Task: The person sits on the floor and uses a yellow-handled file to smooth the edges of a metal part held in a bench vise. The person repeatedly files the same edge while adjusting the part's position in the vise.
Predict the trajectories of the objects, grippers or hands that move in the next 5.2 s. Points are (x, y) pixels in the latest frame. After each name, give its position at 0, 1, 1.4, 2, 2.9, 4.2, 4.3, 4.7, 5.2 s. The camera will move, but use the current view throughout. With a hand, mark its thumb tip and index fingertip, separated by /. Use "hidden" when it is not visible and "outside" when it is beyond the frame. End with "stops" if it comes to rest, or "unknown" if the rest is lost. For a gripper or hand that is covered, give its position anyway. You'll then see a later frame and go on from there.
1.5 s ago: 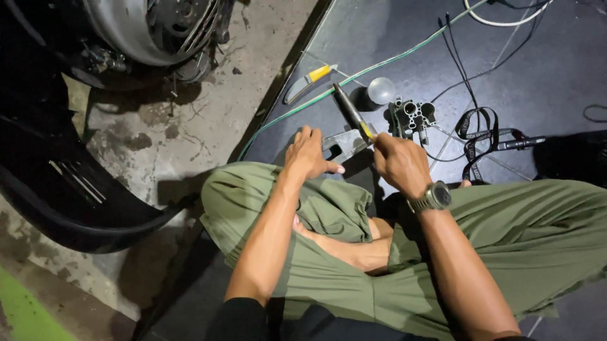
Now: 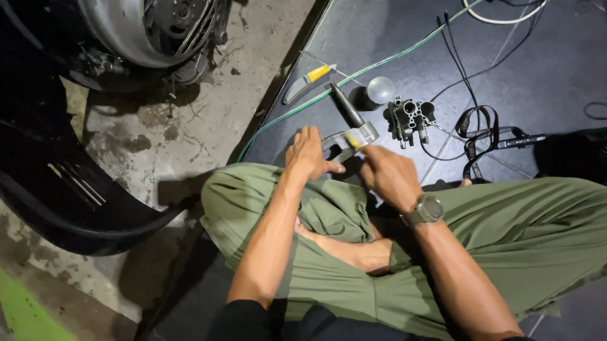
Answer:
yellow-handled brush-like tool: (359, 147) (363, 133) (358, 132) (352, 135) (354, 138) (347, 141) (363, 134) stops
left hand: (340, 169)/(318, 142) (349, 164)/(314, 135) (346, 162)/(315, 132) (354, 162)/(314, 132) (344, 164)/(312, 133) (341, 164)/(310, 134) (349, 164)/(313, 134) stops
right hand: (368, 163)/(362, 153) (390, 140)/(377, 139) (382, 135)/(371, 136) (374, 137)/(359, 137) (370, 158)/(360, 143) (360, 161)/(352, 145) (378, 152)/(371, 138) stops

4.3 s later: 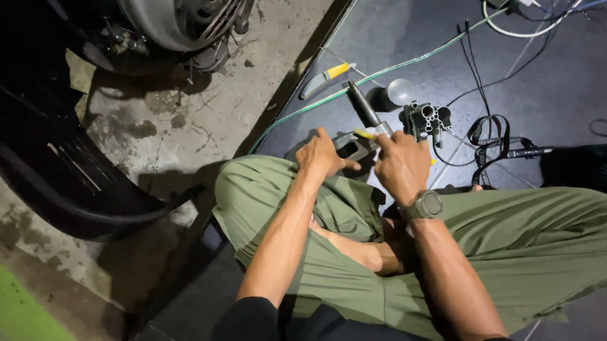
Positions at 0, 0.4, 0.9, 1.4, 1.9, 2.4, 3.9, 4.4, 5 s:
yellow-handled brush-like tool: (371, 137) (371, 135) (375, 135) (361, 140) (349, 143) (361, 140) (355, 145) (377, 137) (381, 135)
right hand: (385, 157)/(378, 142) (386, 156)/(378, 141) (389, 157)/(381, 144) (375, 163)/(367, 146) (362, 166)/(356, 148) (376, 159)/(367, 144) (369, 162)/(362, 152) (391, 153)/(384, 145) (391, 152)/(386, 144)

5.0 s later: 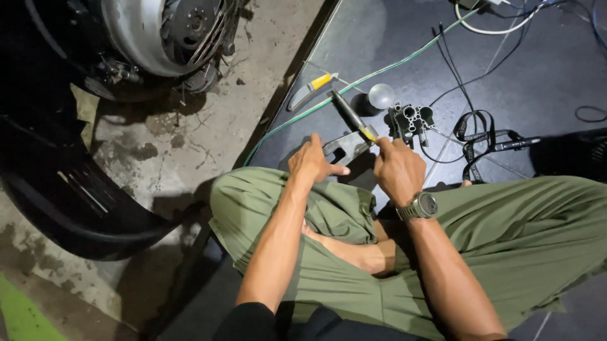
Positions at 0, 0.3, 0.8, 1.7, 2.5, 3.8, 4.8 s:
yellow-handled brush-like tool: (373, 138) (370, 141) (417, 73) (395, 148) (382, 146) (364, 159) (376, 147)
gray metal part with shaft: (351, 145) (349, 145) (355, 146) (356, 166) (348, 152) stops
left hand: (345, 172)/(318, 145) (344, 172)/(318, 147) (347, 176)/(320, 149) (349, 196)/(320, 164) (340, 180)/(320, 155) stops
right hand: (384, 154)/(379, 147) (379, 158)/(374, 149) (425, 83)/(427, 78) (411, 153)/(411, 149) (395, 161)/(395, 153) (381, 172)/(379, 164) (390, 162)/(388, 152)

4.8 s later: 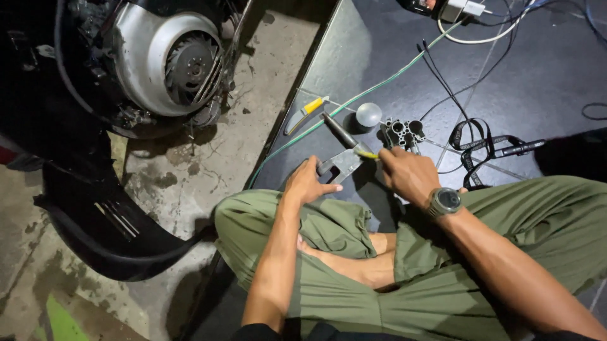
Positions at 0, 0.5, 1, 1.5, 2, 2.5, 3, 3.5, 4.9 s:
yellow-handled brush-like tool: (373, 156) (361, 174) (358, 174) (353, 172) (354, 175) (351, 171) (353, 174) (349, 171) (356, 176)
left hand: (338, 189)/(320, 172) (335, 189)/(318, 167) (336, 189)/(318, 167) (335, 189)/(317, 168) (336, 189)/(318, 169) (335, 188)/(317, 168) (335, 188)/(317, 168) (333, 188)/(316, 168) (323, 174)/(318, 170)
right hand: (388, 170)/(385, 160) (379, 187)/(376, 176) (374, 191)/(369, 179) (365, 188)/(366, 181) (362, 194)/(367, 188) (359, 189)/(364, 184) (364, 190)/(366, 185) (361, 188)/(363, 182) (370, 189)/(374, 187)

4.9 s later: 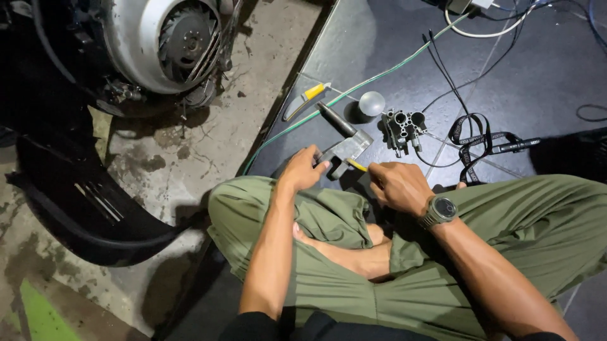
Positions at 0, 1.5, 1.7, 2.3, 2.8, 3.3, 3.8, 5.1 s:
yellow-handled brush-like tool: (360, 168) (360, 167) (354, 164) (356, 165) (375, 157) (365, 164) (373, 155) (360, 166)
left hand: (326, 165)/(319, 161) (326, 164)/(320, 161) (326, 164)/(320, 160) (326, 163)/(320, 158) (326, 164)/(320, 159) (338, 175)/(319, 162) stops
right hand: (374, 182)/(378, 180) (371, 184)/(376, 180) (365, 180)/(370, 177) (369, 181)/(373, 178) (385, 170)/(390, 165) (377, 177)/(376, 172) (388, 164)/(387, 162) (372, 181)/(377, 177)

